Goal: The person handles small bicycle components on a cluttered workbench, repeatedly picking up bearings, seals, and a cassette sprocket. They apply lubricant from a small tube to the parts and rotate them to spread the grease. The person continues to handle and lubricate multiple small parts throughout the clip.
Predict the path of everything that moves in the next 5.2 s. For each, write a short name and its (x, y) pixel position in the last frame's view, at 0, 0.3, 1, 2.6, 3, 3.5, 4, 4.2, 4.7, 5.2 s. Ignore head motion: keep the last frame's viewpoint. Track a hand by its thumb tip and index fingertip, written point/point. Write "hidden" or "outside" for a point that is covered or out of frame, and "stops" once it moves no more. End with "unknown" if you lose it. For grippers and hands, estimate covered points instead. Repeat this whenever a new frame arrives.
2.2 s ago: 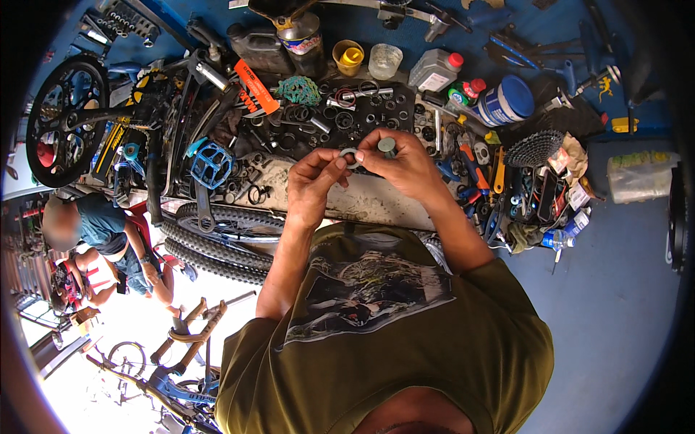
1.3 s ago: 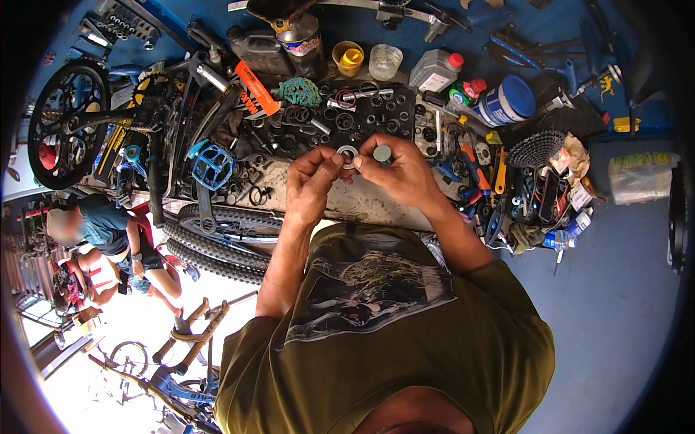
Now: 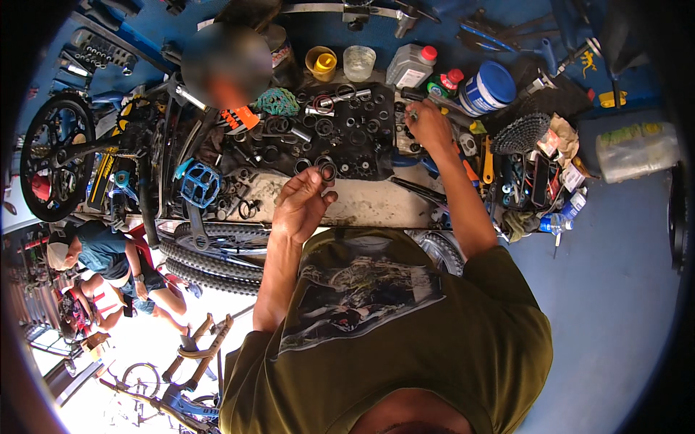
small grease syringe with grey-green plunger: hidden hidden hidden (412, 114) (374, 140) (358, 148) (346, 160) (351, 158) (359, 172) (422, 149)
thin grey bearing seal: hidden hidden hidden hidden (339, 156) (324, 164) (322, 170) (319, 161) (333, 179) hidden
left hand: (310, 171)/(319, 170) (307, 174)/(314, 173) (315, 170)/(323, 167) (309, 168)/(316, 165) (314, 166)/(322, 162) (313, 169)/(317, 162) (315, 169)/(317, 169) (313, 165)/(315, 165) (323, 184)/(329, 178) (331, 166)/(331, 170)
right hand: (410, 117)/(411, 108) (408, 118)/(412, 111) (408, 119)/(408, 109) (409, 116)/(408, 111) (351, 153)/(347, 142) (333, 161)/(335, 157) (331, 169)/(335, 162) (329, 173)/(334, 166) (339, 186)/(344, 187) (400, 147)/(398, 148)

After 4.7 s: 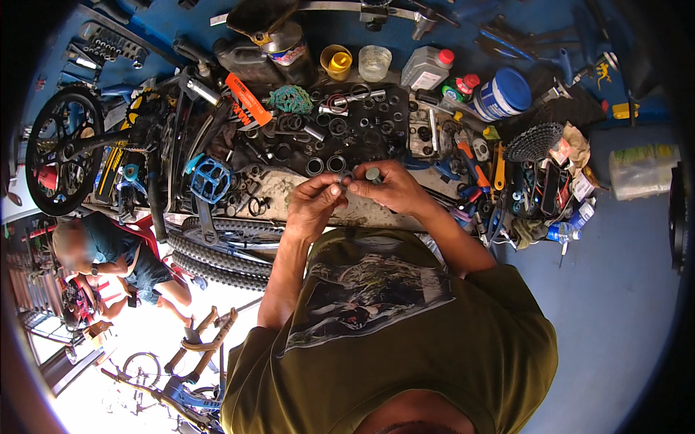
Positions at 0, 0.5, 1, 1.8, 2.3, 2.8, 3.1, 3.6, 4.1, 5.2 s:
small grease syringe with grey-green plunger: (372, 175) (436, 153) (450, 146) hidden hidden hidden hidden (379, 169) (457, 146) (435, 152)
steel ring bearing: (345, 180) (339, 164) (358, 151) (363, 148) stops
steel ring bearing: hidden hidden hidden hidden hidden (355, 168) (352, 168) (363, 162) (348, 150) (364, 166)
left hand: (336, 185)/(341, 180) (343, 167)/(344, 171) (353, 158)/(358, 153) (357, 158)/(355, 153) (361, 160)/(359, 155) (369, 163)/(367, 158) (370, 164)/(368, 160) (354, 155)/(359, 150) (331, 156)/(343, 152) (343, 163)/(357, 164)
right hand: (352, 188)/(356, 189) (414, 150)/(411, 152) (429, 142)/(429, 141) (429, 122)/(427, 117) (424, 124)/(424, 119) (421, 124)/(422, 118) (424, 124)/(428, 118) (376, 170)/(370, 157) (496, 125)/(440, 94) (468, 127)/(432, 124)

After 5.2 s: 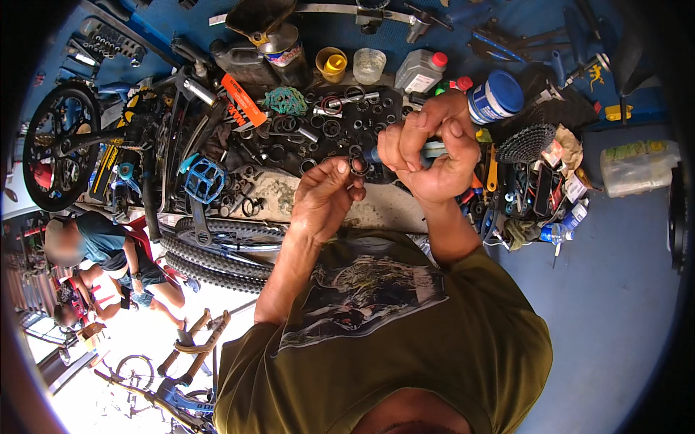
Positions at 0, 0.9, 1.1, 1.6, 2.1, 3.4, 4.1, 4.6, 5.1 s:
small grease syringe with grey-green plunger: (428, 150) (476, 124) (456, 86) hidden hidden (382, 173) (371, 178) (376, 176) (394, 152)
steel ring bearing: (357, 166) (354, 165) (345, 165) (335, 161) (333, 161) (352, 178) (344, 181) (346, 178) (341, 174)
thin grey bearing seal: hidden hidden hidden hidden (425, 111) (352, 177) (344, 181) (346, 178) (341, 174)
left hand: (337, 163)/(351, 164) (330, 165)/(344, 167) (323, 167)/(336, 166) (319, 165)/(327, 161) (320, 164)/(327, 160) (340, 180)/(346, 177) (337, 181)/(340, 182) (336, 179)/(342, 180) (327, 175)/(335, 174)
right hand: (460, 126)/(425, 123) (507, 109)/(465, 82) (436, 81)/(433, 74) (404, 121)/(409, 117) (423, 110)/(429, 106) (361, 179)/(368, 178) (351, 185)/(356, 178) (356, 182)/(360, 180) (403, 125)/(405, 116)

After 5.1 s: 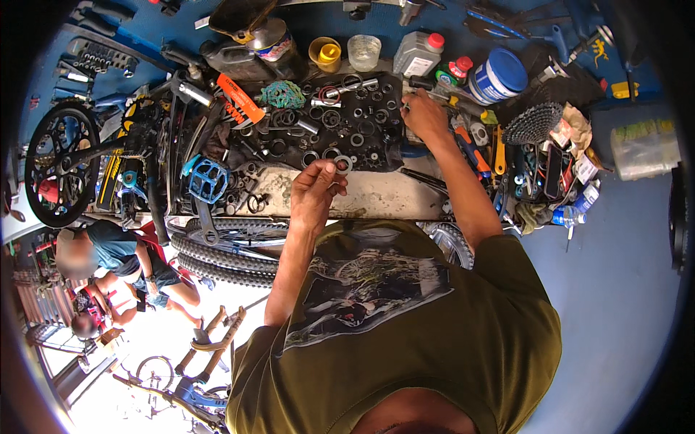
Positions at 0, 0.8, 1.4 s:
small grease syringe with grey-green plunger: (396, 139) (422, 100) (376, 150)
thin grey bearing seal: hidden (393, 102) (347, 159)
left hand: (328, 167)/(336, 165) (342, 171)/(337, 161) (342, 170)/(337, 151)
right hand: (405, 110)/(406, 101) (399, 106)/(402, 103) (354, 157)/(356, 151)

